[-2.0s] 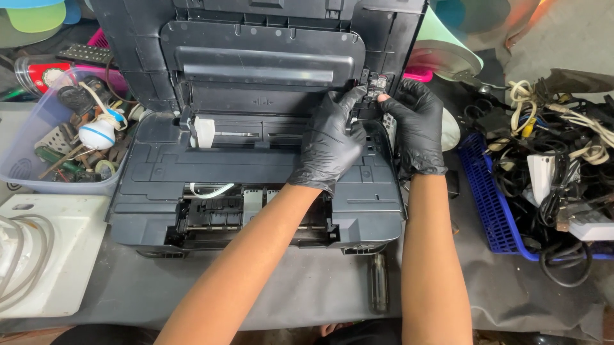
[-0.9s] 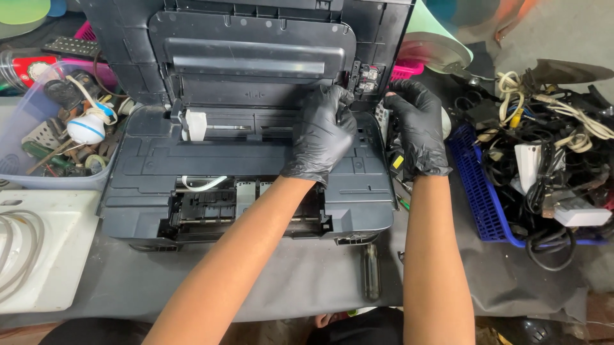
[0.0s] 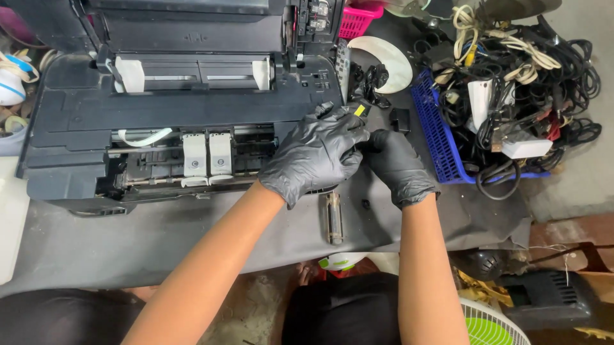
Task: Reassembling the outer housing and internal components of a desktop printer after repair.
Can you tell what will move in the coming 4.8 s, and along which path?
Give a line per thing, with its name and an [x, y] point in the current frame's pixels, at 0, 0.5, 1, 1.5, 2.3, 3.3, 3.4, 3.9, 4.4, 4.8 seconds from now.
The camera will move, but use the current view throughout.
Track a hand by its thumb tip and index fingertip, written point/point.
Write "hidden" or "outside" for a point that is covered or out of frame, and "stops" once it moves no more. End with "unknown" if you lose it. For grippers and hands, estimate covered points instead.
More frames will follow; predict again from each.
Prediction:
small black part with yellow label: [360, 110] [360, 110] [360, 110] [360, 110] [360, 110] [383, 100] [401, 90] [363, 110] [367, 108] [371, 106]
left hand: [356, 156]/[362, 141] [354, 154]/[360, 126] [356, 130]/[361, 114] [351, 127]/[350, 127] [346, 120]/[348, 121] [343, 122]/[346, 122] stops
right hand: [361, 154]/[357, 147] [357, 147]/[356, 142] [361, 119]/[367, 116] [360, 117]/[366, 116] [376, 159]/[381, 141] [381, 112]/[381, 101] [405, 100]/[410, 90] [364, 118]/[368, 114] [345, 97]/[342, 92] [365, 134]/[364, 128]

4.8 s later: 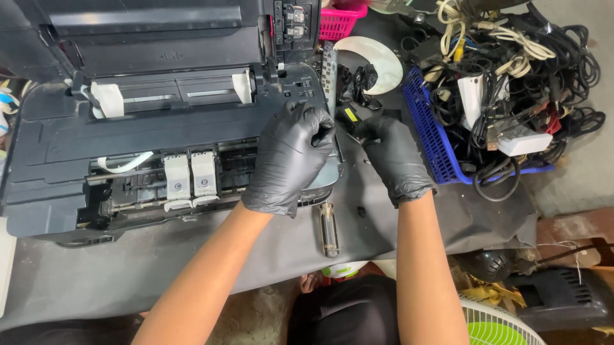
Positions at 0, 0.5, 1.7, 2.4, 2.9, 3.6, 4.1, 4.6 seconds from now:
perforated metal bracket: [329, 77] [329, 77] [328, 75] [330, 76] [342, 78] [351, 80] [366, 52] [363, 50]
right hand: [356, 138]/[353, 132] [344, 168]/[337, 157] [328, 119]/[327, 112] [332, 123]/[329, 115] [348, 118]/[352, 102] [379, 111]/[385, 105] [402, 105]/[407, 100] [403, 104]/[409, 100]

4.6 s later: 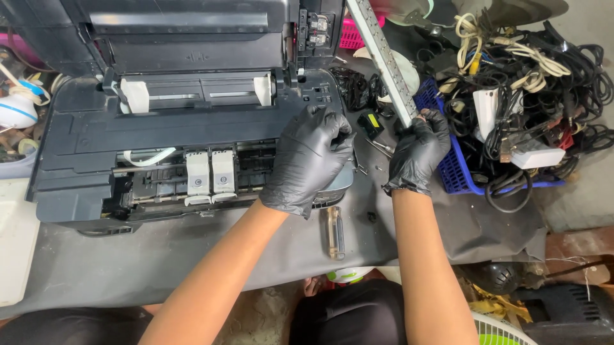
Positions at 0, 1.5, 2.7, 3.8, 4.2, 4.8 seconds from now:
perforated metal bracket: [382, 59] [345, 87] [345, 87] [345, 87] [345, 87] hidden
left hand: [346, 136]/[341, 134] [346, 134]/[345, 133] [352, 147]/[353, 135] [334, 123]/[342, 120] [229, 127]/[236, 120] [160, 158]/[163, 118]
right hand: [416, 113]/[422, 109] [357, 142]/[354, 137] [363, 141]/[367, 136] [365, 118]/[360, 116] [302, 129]/[296, 125] [245, 157]/[230, 120]

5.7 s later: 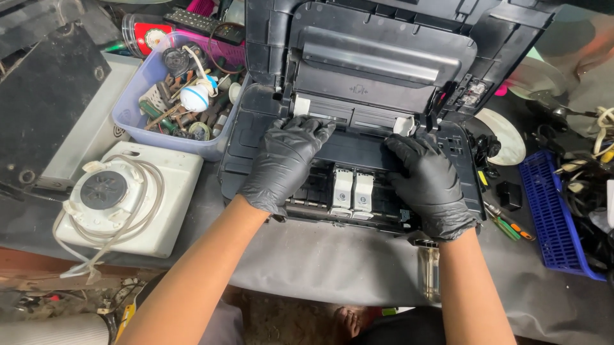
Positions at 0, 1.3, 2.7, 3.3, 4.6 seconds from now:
left hand: [306, 158]/[323, 138] [364, 173]/[366, 143] [357, 158]/[364, 124] [354, 160]/[361, 133] [462, 140]/[474, 104]
right hand: [391, 176]/[387, 140] [432, 84]/[421, 78] [391, 83]/[423, 38] [400, 86]/[427, 20] [468, 116]/[493, 92]

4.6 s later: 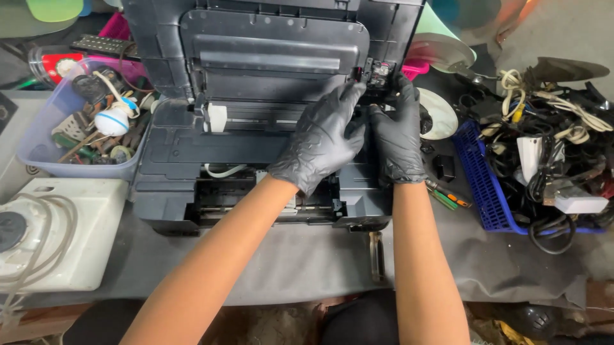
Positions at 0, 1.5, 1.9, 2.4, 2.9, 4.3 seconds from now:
dark printer top cover: [273, 38] [273, 38] [273, 38] [273, 38] [273, 38] [251, 15]
small printer button assembly: [380, 75] [410, 107] [458, 149] hidden hidden hidden
left hand: [364, 123]/[368, 87] [400, 116]/[422, 89] [445, 165]/[461, 128] [438, 186]/[434, 167] [437, 175]/[422, 160] [256, 150]/[256, 122]
right hand: [377, 99]/[394, 72] [401, 120]/[400, 105] [449, 157]/[451, 148] [438, 174]/[437, 169] [434, 149]/[429, 141] outside

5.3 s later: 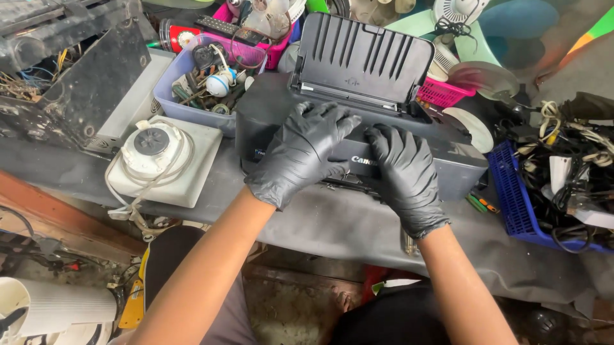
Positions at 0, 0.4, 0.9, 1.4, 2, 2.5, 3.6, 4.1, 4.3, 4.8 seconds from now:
dark printer top cover: [360, 129] [353, 137] [350, 137] [349, 136] [344, 137] stops
black paper support flap: [363, 59] [363, 59] [363, 59] [363, 59] [360, 55] [349, 69] [356, 108] stops
left hand: [345, 166]/[350, 126] [332, 167]/[340, 145] [335, 183]/[340, 148] [337, 187]/[349, 148] [353, 161]/[343, 118] [352, 155]/[347, 129] [399, 178]/[402, 163] [379, 195]/[401, 163] [380, 195]/[404, 164] [395, 171]/[412, 167]
right hand: [365, 178]/[370, 132] [358, 192]/[359, 144] [353, 193]/[357, 151] [352, 195]/[359, 158] [366, 67]/[380, 30] [370, 77]/[375, 71] [429, 169]/[441, 165] [437, 169]/[436, 168] [436, 169]/[435, 168] [408, 219]/[414, 166]

